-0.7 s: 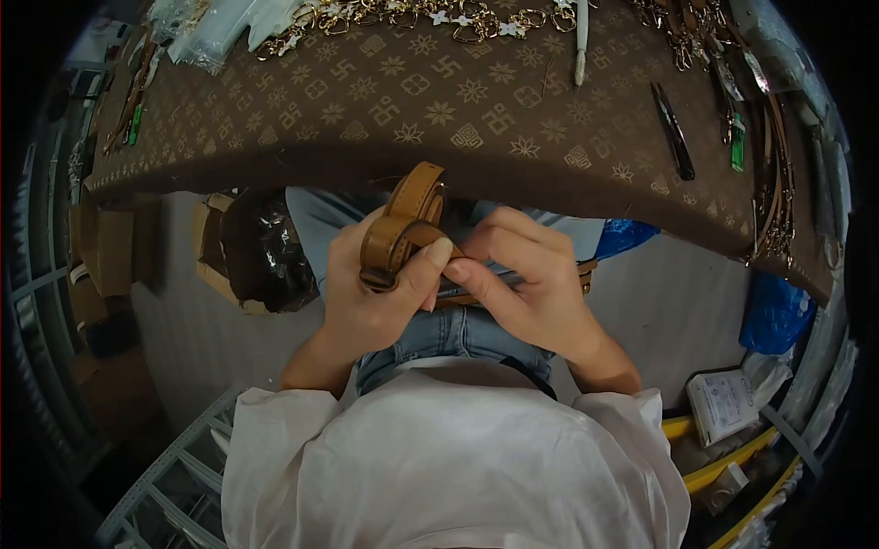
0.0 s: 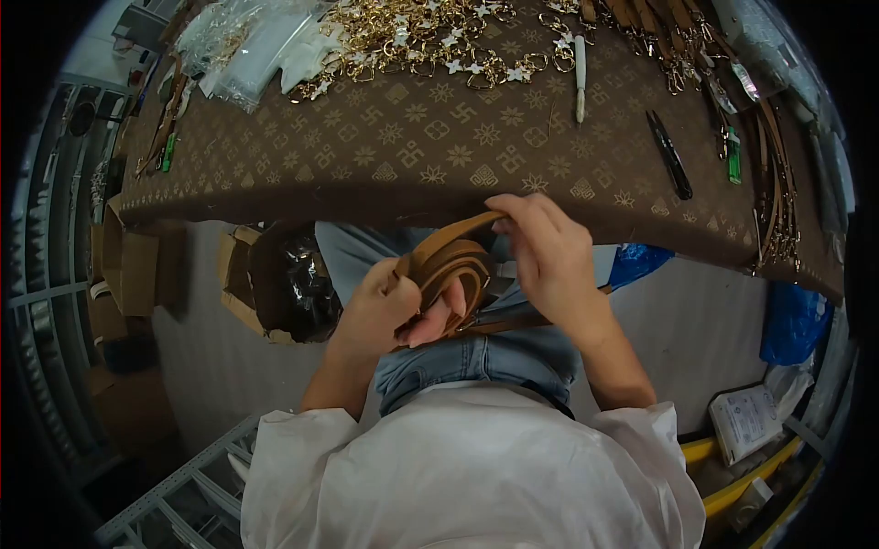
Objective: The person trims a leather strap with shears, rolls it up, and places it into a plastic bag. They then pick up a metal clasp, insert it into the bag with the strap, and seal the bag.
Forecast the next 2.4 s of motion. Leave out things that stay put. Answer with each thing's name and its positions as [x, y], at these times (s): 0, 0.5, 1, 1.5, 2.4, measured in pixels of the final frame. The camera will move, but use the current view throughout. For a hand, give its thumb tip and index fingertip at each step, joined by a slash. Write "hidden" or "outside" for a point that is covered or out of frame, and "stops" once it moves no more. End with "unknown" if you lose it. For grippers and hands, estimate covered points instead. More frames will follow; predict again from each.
brown leather strap: [450, 268] [427, 248] [505, 182] [546, 147] [546, 156]
pack of clear plastic bags: [258, 58] [258, 58] [258, 58] [274, 46] [224, 81]
left hand: [406, 273]/[450, 305] [322, 234]/[430, 276] [392, 137]/[461, 155] [240, 74]/[240, 83] [187, 157]/[181, 153]
right hand: [508, 227]/[496, 205] [413, 333]/[474, 189] [481, 243]/[534, 110] [519, 195]/[581, 93] [522, 200]/[583, 107]

